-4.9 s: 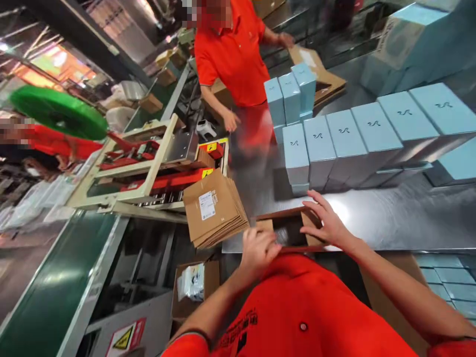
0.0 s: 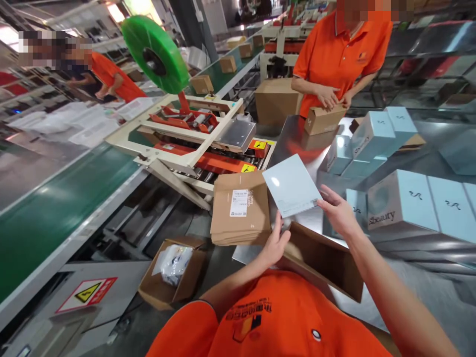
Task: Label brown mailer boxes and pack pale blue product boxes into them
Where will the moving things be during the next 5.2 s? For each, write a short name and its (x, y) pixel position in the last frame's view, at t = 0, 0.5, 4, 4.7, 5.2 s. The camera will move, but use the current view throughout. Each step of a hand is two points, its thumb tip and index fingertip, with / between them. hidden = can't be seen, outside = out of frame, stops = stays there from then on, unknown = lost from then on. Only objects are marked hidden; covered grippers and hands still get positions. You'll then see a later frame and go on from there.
brown mailer box: hidden hidden (329, 238) (336, 263) (315, 272)
left hand: (292, 232)/(279, 210) (299, 234)/(285, 210) (321, 241)/(323, 250) (307, 283)/(299, 243) (287, 243)/(290, 229)
right hand: (317, 199)/(320, 186) (328, 205)/(326, 189) unknown

